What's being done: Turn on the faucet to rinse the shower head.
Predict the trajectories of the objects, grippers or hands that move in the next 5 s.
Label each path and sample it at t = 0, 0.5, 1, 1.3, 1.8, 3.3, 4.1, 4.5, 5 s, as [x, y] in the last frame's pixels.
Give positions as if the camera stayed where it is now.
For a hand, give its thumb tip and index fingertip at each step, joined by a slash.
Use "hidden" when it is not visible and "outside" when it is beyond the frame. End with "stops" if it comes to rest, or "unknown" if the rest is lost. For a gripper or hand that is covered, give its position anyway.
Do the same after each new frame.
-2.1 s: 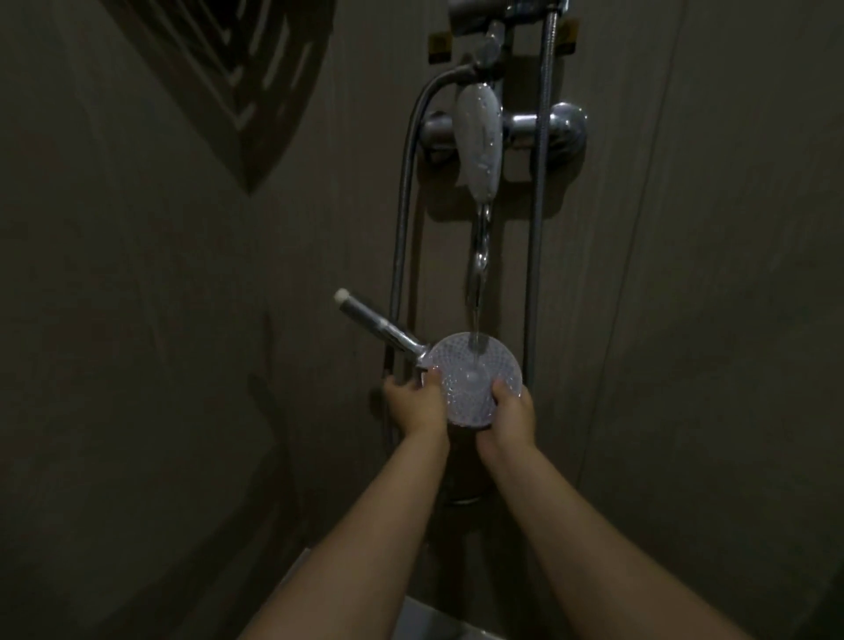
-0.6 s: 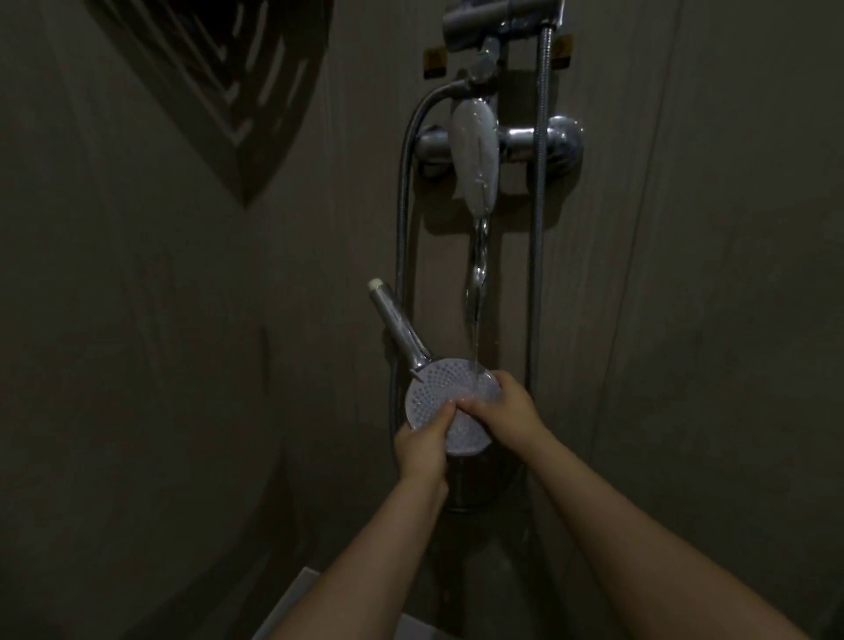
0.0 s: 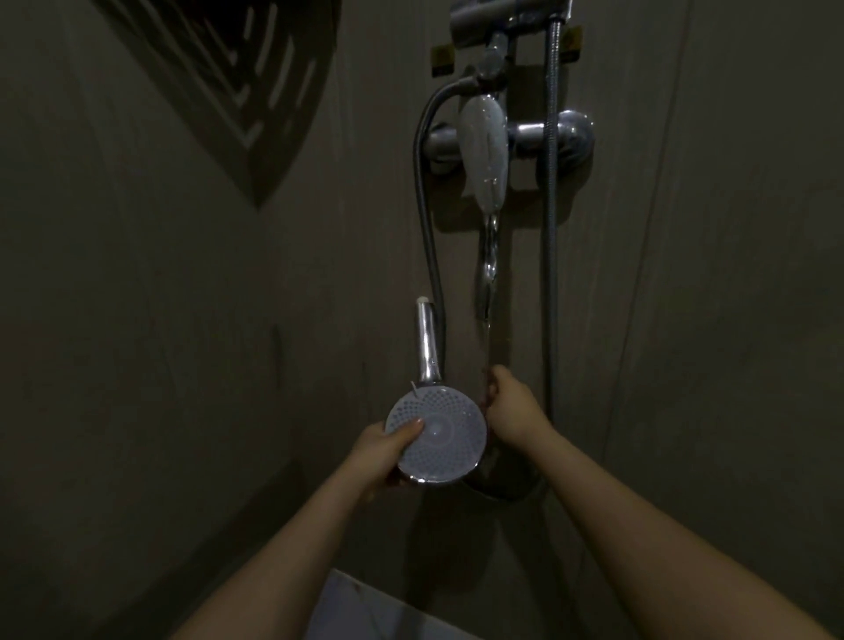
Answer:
round chrome handheld shower head: [435, 425] [362, 488] [311, 447] [305, 428] [469, 369] [488, 352] [465, 376] [464, 371] [448, 439]
left hand: [423, 420]/[424, 429] [363, 474]/[351, 470] [322, 445]/[295, 419] [321, 410]/[308, 369] [450, 335]/[430, 327] [480, 409]/[481, 420] [409, 430]/[407, 426] [412, 428]/[408, 421] [390, 458]/[388, 444]
right hand: [476, 399]/[479, 374] [457, 416]/[436, 373] [425, 433]/[432, 381] [403, 454]/[430, 410] [480, 436]/[499, 442] [489, 362]/[500, 349] [486, 181]/[476, 197] [493, 189]/[484, 212] [421, 381]/[455, 362]

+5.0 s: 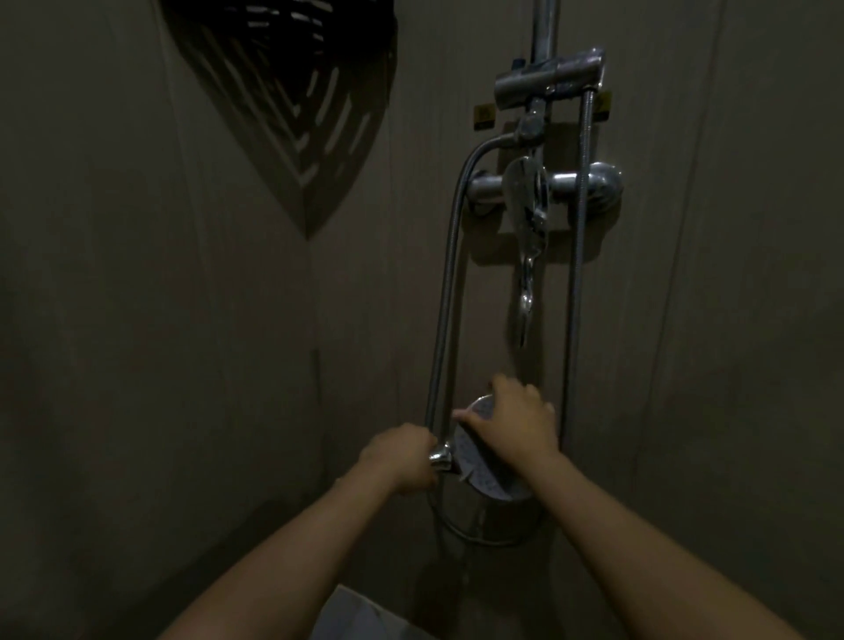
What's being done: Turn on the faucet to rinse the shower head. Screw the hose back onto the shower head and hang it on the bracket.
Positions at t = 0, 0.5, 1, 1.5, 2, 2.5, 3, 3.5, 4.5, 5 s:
round chrome handheld shower head: [483, 459] [412, 352] [370, 331] [351, 189] outside outside outside outside outside outside
flexible metal shower hose: [491, 542] [491, 542] [491, 542] [491, 542] [491, 542] [491, 542] [530, 533] [569, 448] [532, 297] [412, 307]
left hand: [428, 475]/[425, 462] [407, 411]/[387, 412] [374, 391]/[355, 390] [375, 247]/[359, 249] outside outside outside outside outside outside
right hand: [460, 403]/[490, 386] [481, 377]/[474, 405] [410, 389]/[407, 406] [375, 247]/[365, 251] outside [568, 105]/[593, 116] [581, 141]/[590, 106] [559, 86]/[560, 110] outside outside

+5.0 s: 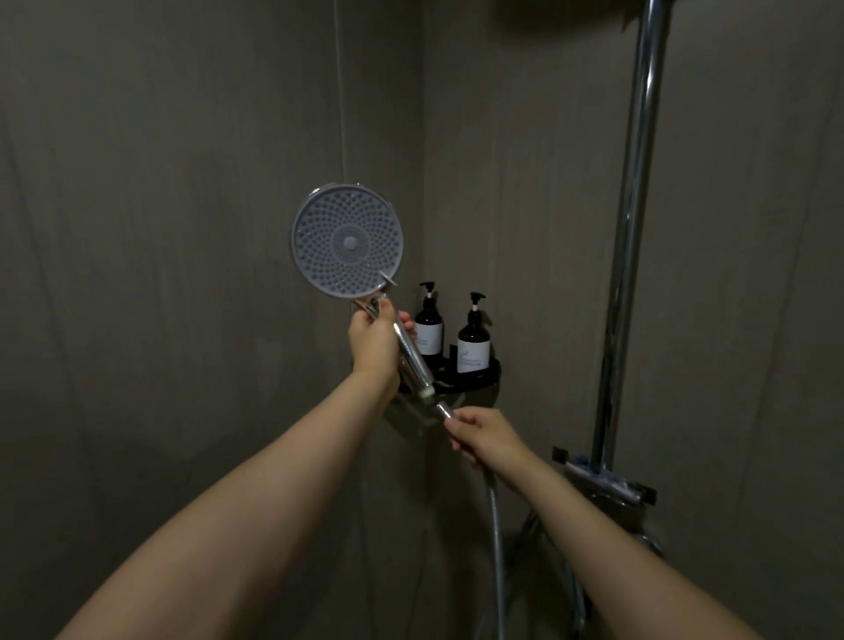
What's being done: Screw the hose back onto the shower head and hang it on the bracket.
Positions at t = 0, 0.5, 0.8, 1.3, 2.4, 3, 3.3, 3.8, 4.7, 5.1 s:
round chrome handheld shower head: [352, 251] [344, 258] [354, 258] [350, 266] [333, 287] [344, 275] [336, 272] [343, 277] [322, 283] [328, 286]
flexible metal shower hose: [497, 561] [489, 555] [492, 554] [471, 560] [496, 567] [467, 563] [483, 569] [466, 561] [470, 563] [469, 567]
left hand: [385, 299]/[393, 307] [381, 302]/[390, 311] [389, 306]/[398, 312] [388, 314]/[398, 322] [379, 329]/[388, 334] [387, 324]/[395, 329] [379, 317]/[389, 325] [385, 327]/[389, 334] [369, 326]/[374, 334] [372, 330]/[379, 337]
right hand: [446, 418]/[449, 437] [442, 409]/[430, 425] [443, 409]/[431, 427] [450, 405]/[434, 430] [460, 392]/[447, 435] [415, 427]/[435, 441] [417, 429]/[432, 418] [435, 412]/[433, 428] [428, 409]/[418, 433] [442, 403]/[426, 425]

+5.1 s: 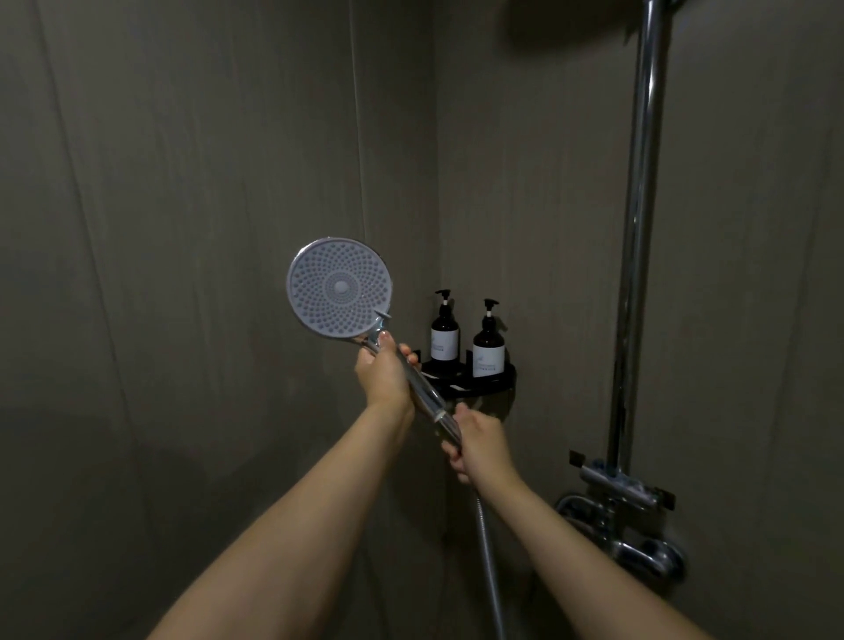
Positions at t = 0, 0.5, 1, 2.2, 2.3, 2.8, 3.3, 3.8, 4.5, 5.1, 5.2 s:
round chrome handheld shower head: [346, 296] [342, 295] [346, 298] [347, 308] [350, 308] [392, 311] [418, 325] [423, 340] [485, 451] [505, 484] [504, 483]
flexible metal shower hose: [488, 570] [490, 573] [492, 583] [495, 584] [495, 587] [495, 603] [510, 613] [502, 622] outside outside outside
left hand: [387, 335]/[393, 342] [384, 336]/[389, 343] [386, 340]/[391, 345] [387, 347]/[393, 354] [389, 348]/[397, 354] [421, 357]/[425, 365] [448, 374]/[453, 381] [452, 391]/[449, 399] [487, 501]/[494, 505] [505, 528]/[506, 530] [503, 528]/[512, 531]
right hand: [453, 404]/[438, 425] [425, 427]/[441, 422] [441, 407]/[432, 431] [425, 438]/[433, 438] [432, 430]/[433, 444] [420, 467]/[443, 476] [438, 479]/[458, 485] [439, 513]/[451, 505] [545, 511]/[548, 522] [607, 511]/[613, 526] [608, 511]/[608, 525]

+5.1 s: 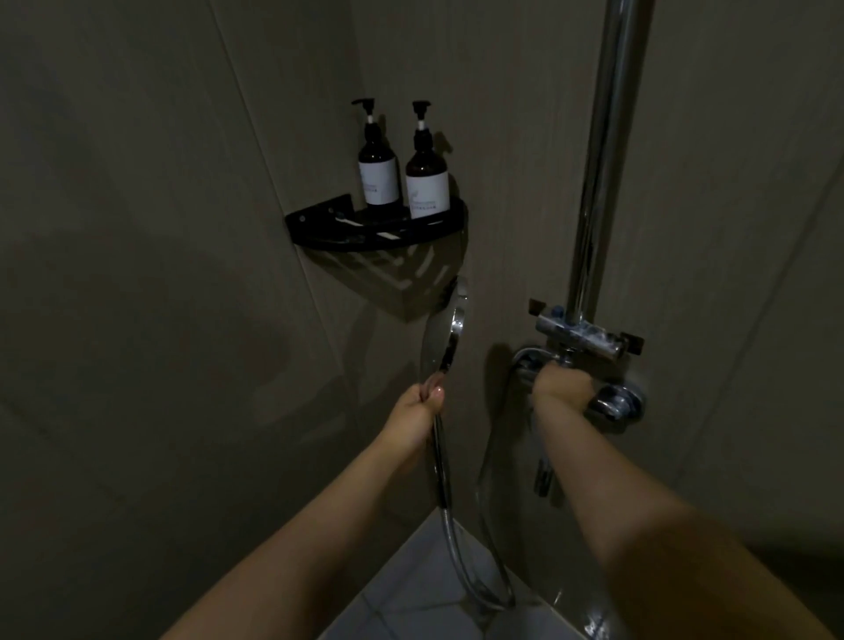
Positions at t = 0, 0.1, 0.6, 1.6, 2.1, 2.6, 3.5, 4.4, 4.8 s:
round chrome handheld shower head: [443, 344] [442, 344] [441, 339] [438, 337] [421, 341] [412, 344] [424, 367] [401, 373] [397, 376]
flexible metal shower hose: [493, 603] [497, 610] [486, 587] [503, 607] [482, 583] [468, 615] [471, 604] [474, 618] [458, 619]
left hand: [441, 391]/[445, 391] [439, 392]/[449, 393] [439, 396]/[443, 397] [436, 391]/[436, 394] [421, 394]/[411, 403] [408, 401]/[394, 407] [424, 424]/[409, 428] [404, 427]/[389, 435] [401, 430]/[390, 434]
right hand: [561, 363]/[567, 377] [562, 363]/[562, 376] [559, 372]/[542, 373] [571, 409]/[567, 408] [543, 447]/[548, 450] [542, 447]/[553, 452] [540, 447]/[547, 449] stops

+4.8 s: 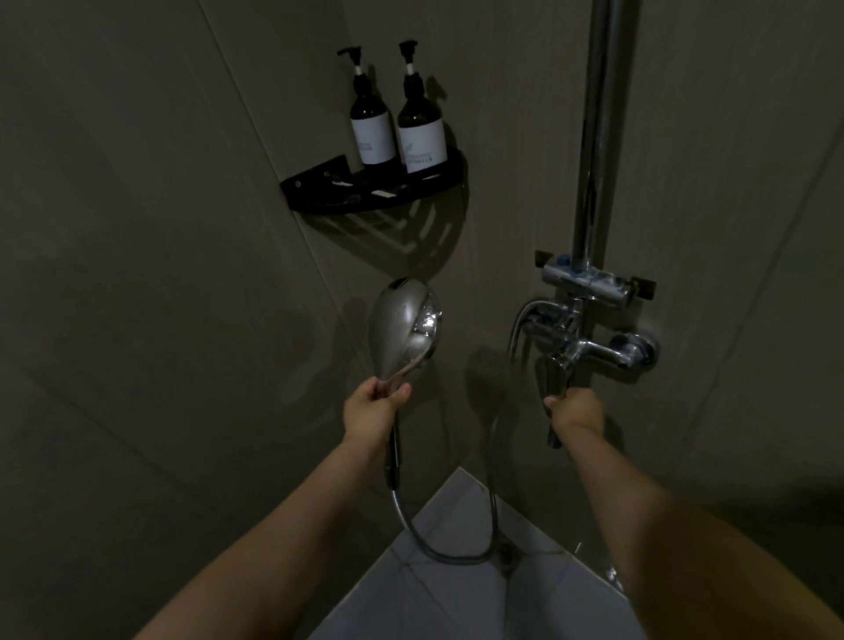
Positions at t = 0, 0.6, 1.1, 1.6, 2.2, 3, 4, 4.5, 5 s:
round chrome handheld shower head: [402, 335] [399, 335] [402, 332] [405, 330] [404, 320] [495, 254] [736, 134] [750, 18] outside
flexible metal shower hose: [472, 559] [483, 562] [479, 560] [483, 557] [482, 571] [540, 537] [582, 409] [593, 395] [591, 404]
left hand: [409, 388]/[399, 392] [405, 390]/[395, 397] [410, 385]/[397, 391] [411, 383]/[400, 390] [401, 370]/[408, 362] [470, 302]/[474, 296] [584, 283]/[585, 266] [576, 286]/[574, 273] [650, 218]/[654, 204]
right hand: [548, 400]/[558, 403] [550, 400]/[558, 403] [550, 400]/[558, 405] [551, 401]/[561, 403] [504, 425]/[516, 442] [505, 242]/[515, 216] [773, 123]/[804, 103] outside outside

